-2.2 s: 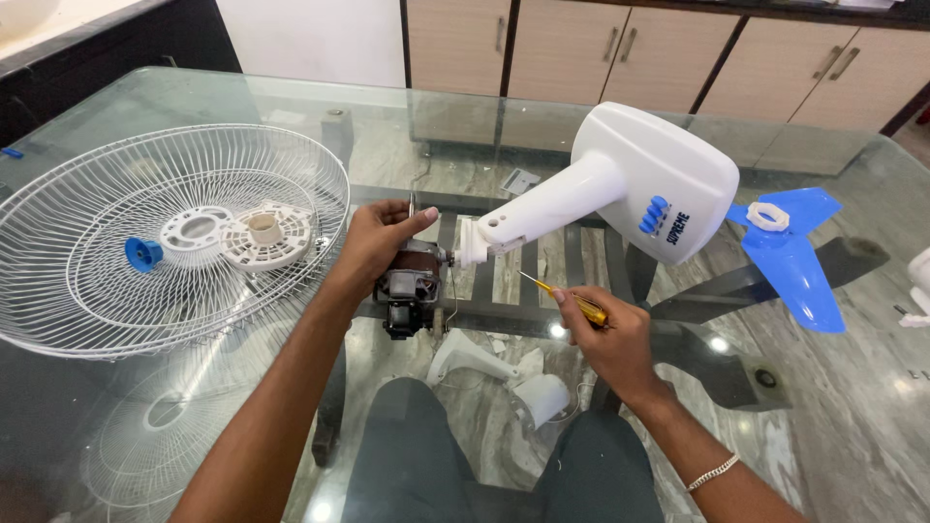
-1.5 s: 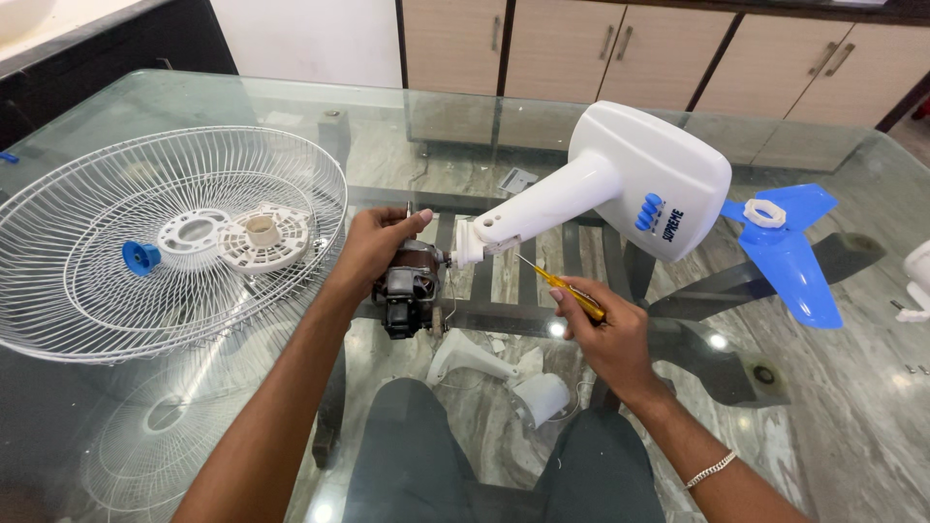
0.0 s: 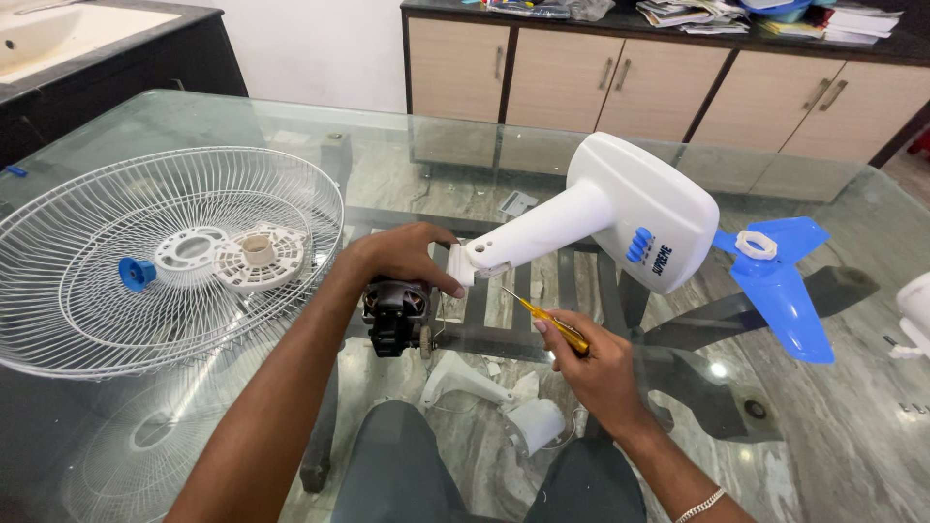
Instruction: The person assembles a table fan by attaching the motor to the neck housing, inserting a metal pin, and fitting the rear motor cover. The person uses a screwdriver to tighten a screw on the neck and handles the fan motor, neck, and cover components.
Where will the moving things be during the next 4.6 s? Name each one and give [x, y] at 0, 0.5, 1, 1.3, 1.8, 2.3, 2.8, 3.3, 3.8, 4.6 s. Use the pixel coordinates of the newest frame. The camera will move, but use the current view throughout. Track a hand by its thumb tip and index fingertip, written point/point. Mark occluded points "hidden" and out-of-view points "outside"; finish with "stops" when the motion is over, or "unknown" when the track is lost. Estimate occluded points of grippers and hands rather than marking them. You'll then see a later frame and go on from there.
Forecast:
yellow-handled screwdriver: [552, 323] [559, 315] [560, 294] [541, 268] [541, 270] [536, 266] [533, 261] [519, 256] [500, 240] [556, 247]
left hand: [451, 298]/[449, 251] [459, 314]/[458, 247] [466, 320]/[465, 252] [465, 319]/[468, 259] [465, 320]/[472, 260] [466, 322]/[472, 250] stops
right hand: [542, 332]/[541, 313] [549, 321]/[551, 301] [544, 300]/[554, 280] [529, 271]/[539, 258] [530, 273]/[536, 259] [519, 270]/[528, 257] [515, 264]/[527, 255] [496, 264]/[514, 250] [479, 250]/[517, 243] [528, 249]/[536, 240]

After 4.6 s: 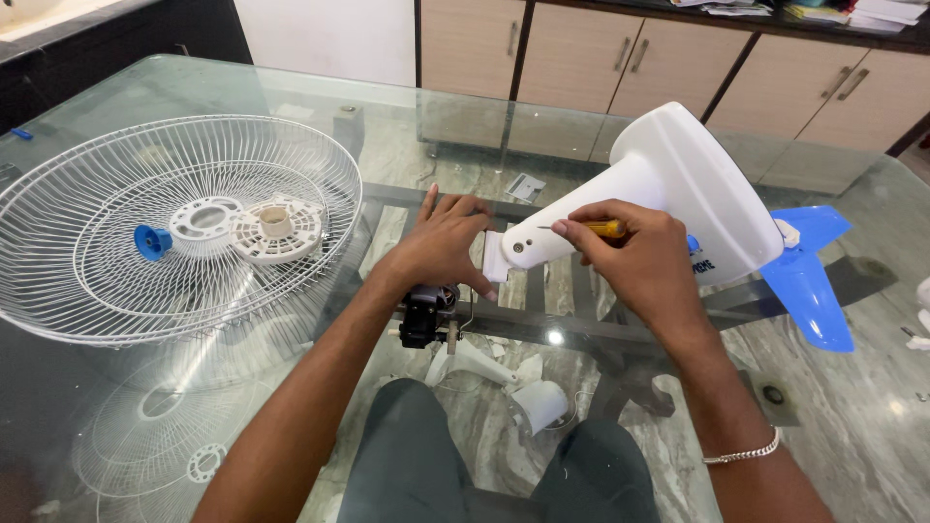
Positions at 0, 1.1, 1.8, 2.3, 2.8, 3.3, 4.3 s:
yellow-handled screwdriver: [590, 228] [565, 237] [548, 231] [543, 228] [556, 224] [564, 224] [546, 238]
right hand: [562, 229]/[569, 221] [551, 244]/[562, 230] [545, 236]/[540, 207] [531, 241]/[533, 205] [534, 219]/[568, 226] [548, 233]/[557, 211] [575, 249]/[541, 230]

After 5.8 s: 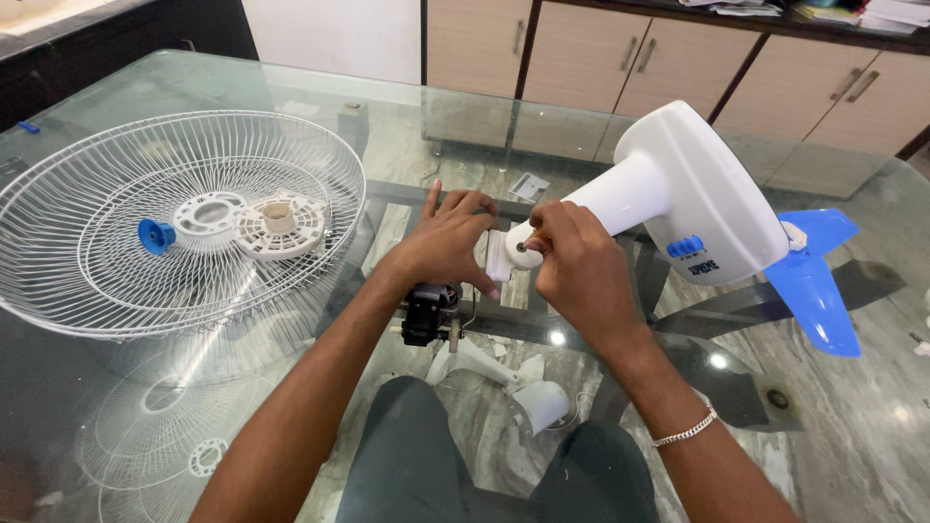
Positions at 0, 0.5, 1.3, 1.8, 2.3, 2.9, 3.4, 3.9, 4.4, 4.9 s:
yellow-handled screwdriver: [539, 232] [544, 233] [582, 210] [571, 232] [568, 239] [561, 259] [584, 229] [573, 238] [563, 242] [558, 229]
right hand: [541, 239]/[540, 225] [524, 235]/[542, 232] [556, 211]/[578, 204] [558, 239]/[565, 226] [554, 246]/[561, 232] [536, 247]/[572, 262] [564, 227]/[585, 227] [558, 245]/[565, 231] [546, 253]/[552, 240] [535, 226]/[569, 242]

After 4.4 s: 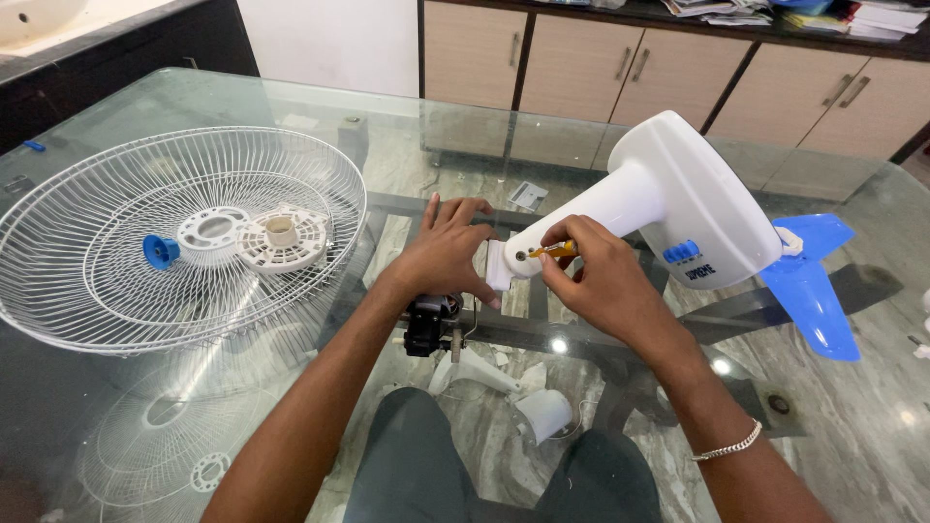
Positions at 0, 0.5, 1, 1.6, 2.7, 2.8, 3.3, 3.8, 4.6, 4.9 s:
yellow-handled screwdriver: [559, 250] [554, 238] [564, 245] [566, 231] [572, 239] [572, 239] [553, 239] [553, 250] [568, 230] [561, 234]
right hand: [543, 262]/[549, 248] [531, 235]/[565, 249] [539, 235]/[556, 232] [551, 243]/[558, 225] [560, 247]/[566, 230] [559, 246]/[565, 230] [541, 252]/[548, 232] [527, 251]/[564, 251] [554, 242]/[556, 223] [548, 246]/[552, 225]

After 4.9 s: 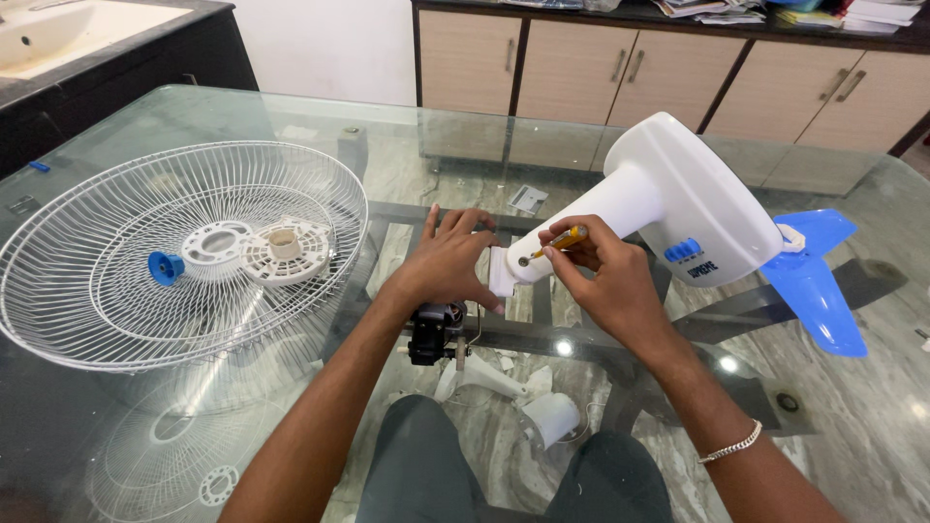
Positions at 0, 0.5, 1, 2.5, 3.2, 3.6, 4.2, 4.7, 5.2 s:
yellow-handled screwdriver: [562, 240] [560, 244] [550, 251] [581, 230] [568, 238] [562, 246] [566, 269] [568, 273] [585, 231]
right hand: [550, 252]/[553, 231] [547, 259]/[547, 234] [537, 266]/[539, 244] [564, 238]/[579, 215] [553, 250]/[564, 225] [540, 260]/[557, 237] [538, 254]/[570, 269] [537, 256]/[570, 292] [568, 228]/[584, 221]

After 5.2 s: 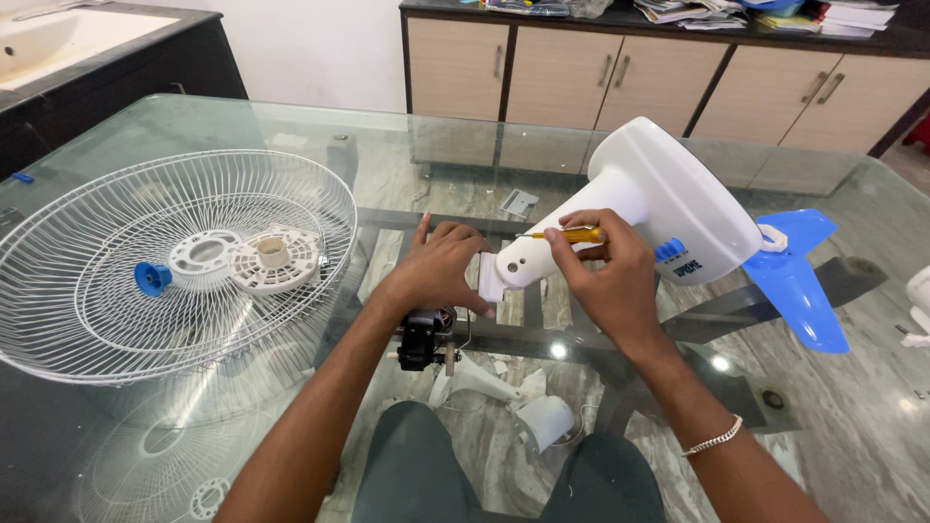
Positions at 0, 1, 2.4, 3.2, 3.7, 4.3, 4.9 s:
yellow-handled screwdriver: [568, 235] [536, 252] [717, 315] [752, 355] [762, 380] stops
white fan stand with attached motor: [589, 218] [587, 218] [580, 218] [578, 219] [578, 219] [577, 221] [568, 220]
right hand: [552, 233]/[567, 225] [515, 261]/[530, 248] [704, 320]/[712, 295] [753, 367]/[774, 365] [744, 360]/[774, 368] [605, 349]/[605, 332] [541, 324]/[542, 301]

